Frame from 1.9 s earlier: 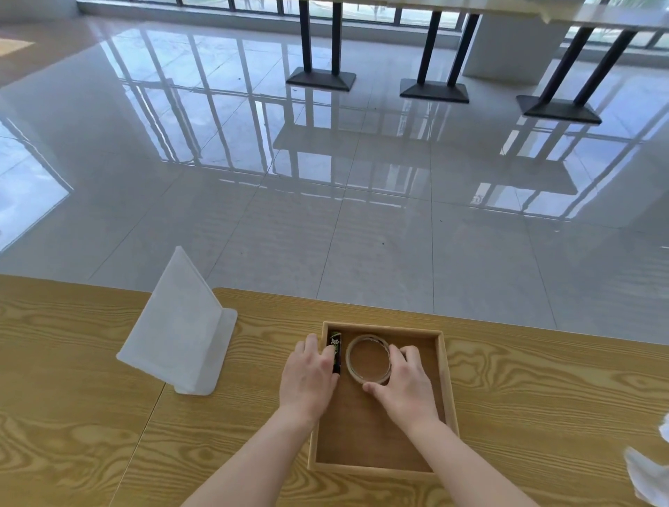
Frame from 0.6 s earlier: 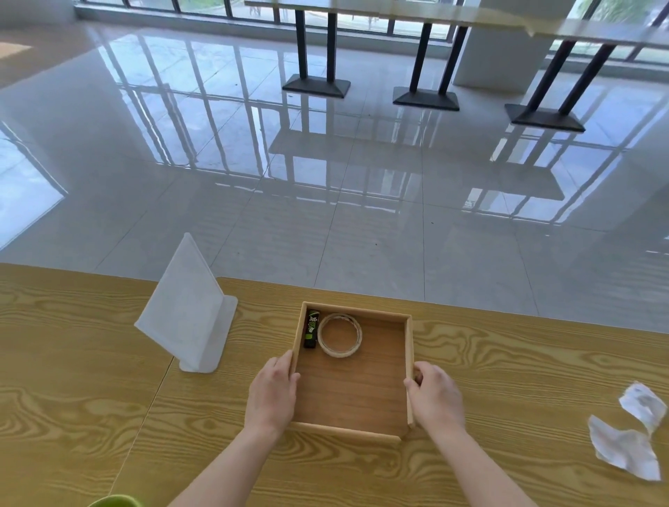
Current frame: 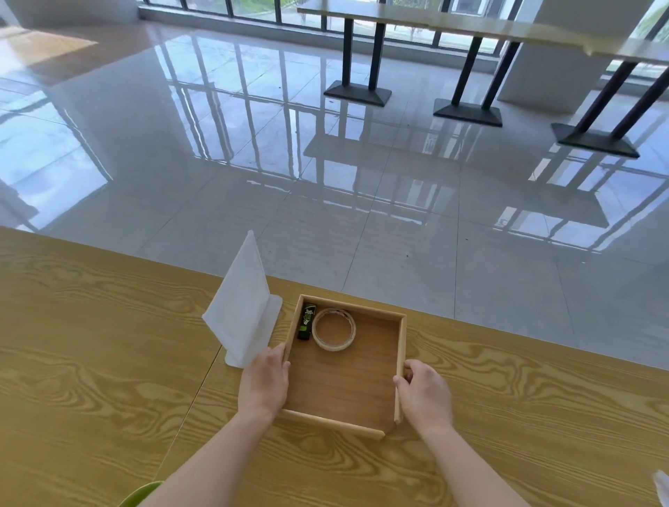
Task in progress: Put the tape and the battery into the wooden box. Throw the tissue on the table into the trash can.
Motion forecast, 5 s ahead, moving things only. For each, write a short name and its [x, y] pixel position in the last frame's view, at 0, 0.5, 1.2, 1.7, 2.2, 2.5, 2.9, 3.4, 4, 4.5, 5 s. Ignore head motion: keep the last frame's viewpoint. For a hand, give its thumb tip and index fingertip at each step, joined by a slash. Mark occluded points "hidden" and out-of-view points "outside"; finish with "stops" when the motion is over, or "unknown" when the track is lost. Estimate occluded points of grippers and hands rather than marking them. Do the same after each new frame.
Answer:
wooden box: [343, 366] [337, 361] [336, 362] [336, 362] [331, 347] stops
left hand: [286, 358]/[289, 353] [278, 353]/[279, 345] [277, 357]/[274, 339] [285, 359]/[276, 335] [313, 367]/[301, 327] [327, 382]/[312, 333] [361, 406]/[346, 347] [432, 448]/[409, 378] outside/[538, 425] outside outside
right hand: [399, 374]/[402, 364] [391, 366]/[397, 353] [389, 370]/[397, 355] [386, 367]/[401, 353] [375, 369]/[392, 342] [377, 387]/[399, 344] [402, 419]/[426, 360] [465, 458]/[489, 385] outside/[624, 470] outside outside

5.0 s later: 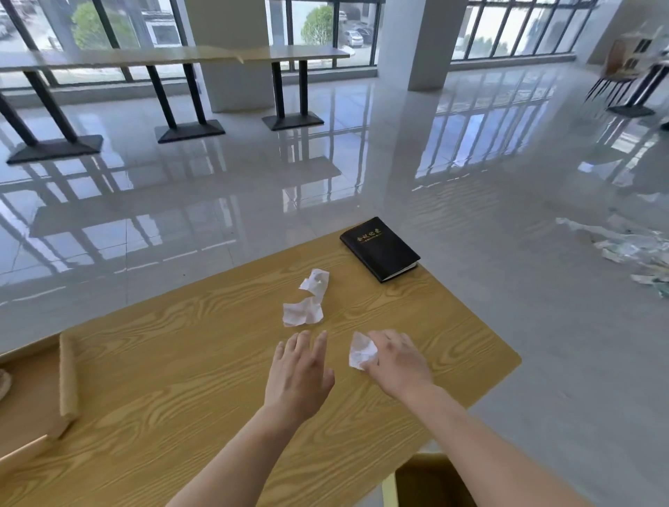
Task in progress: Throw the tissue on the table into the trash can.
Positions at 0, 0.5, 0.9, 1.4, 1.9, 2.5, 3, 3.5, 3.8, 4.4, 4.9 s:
crumpled white tissue: [362, 350] [372, 350] [363, 353] [367, 355] [379, 388] [438, 436] outside outside outside outside outside
crumpled white tissue: [382, 360] [390, 353] [396, 356] [398, 357] [415, 394] [471, 452] outside outside outside [459, 497] outside
left hand: [332, 366]/[322, 327] [373, 357]/[370, 335] [356, 364]/[362, 363] [363, 362]/[366, 362] [371, 396]/[375, 391] [429, 442]/[435, 443] outside outside outside [430, 503]/[431, 487] [433, 504]/[429, 478]
right hand: [365, 360]/[369, 335] [389, 367]/[386, 349] [402, 368]/[391, 356] [407, 361]/[401, 360] [424, 400]/[415, 397] [474, 451]/[467, 442] outside outside outside outside/[463, 501] [461, 506]/[465, 495]

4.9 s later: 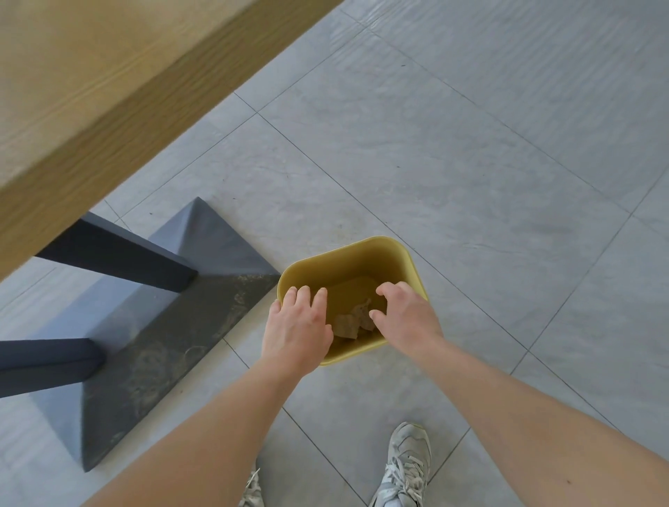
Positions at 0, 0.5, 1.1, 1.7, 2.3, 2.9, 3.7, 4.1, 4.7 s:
left hand: [327, 316]/[321, 286] [340, 322]/[327, 277] [256, 401]/[132, 113] unknown
right hand: [372, 306]/[380, 289] [385, 310]/[395, 283] [407, 250]/[433, 48] unknown

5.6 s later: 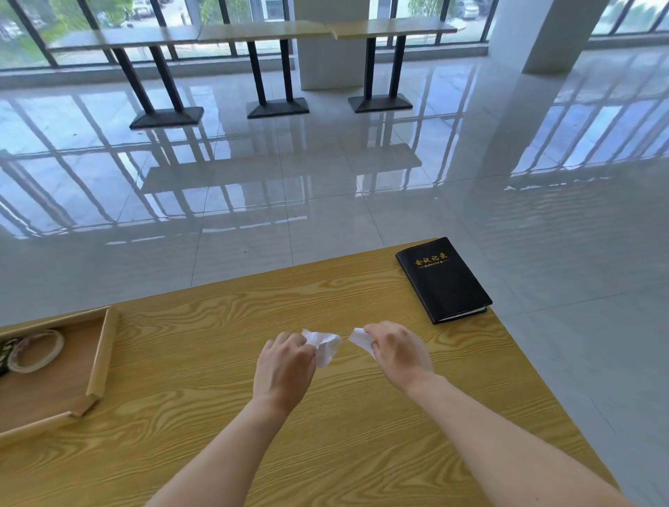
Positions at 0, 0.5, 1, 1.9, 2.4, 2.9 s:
crumpled white tissue: [322, 346] [318, 370] [349, 435] outside outside outside
crumpled white tissue: [362, 340] [371, 379] [402, 458] outside outside outside
left hand: [309, 357]/[307, 366] [294, 382]/[289, 399] [325, 444]/[320, 458] outside outside outside
right hand: [381, 340]/[368, 332] [389, 387]/[377, 373] [426, 476]/[412, 450] outside outside outside

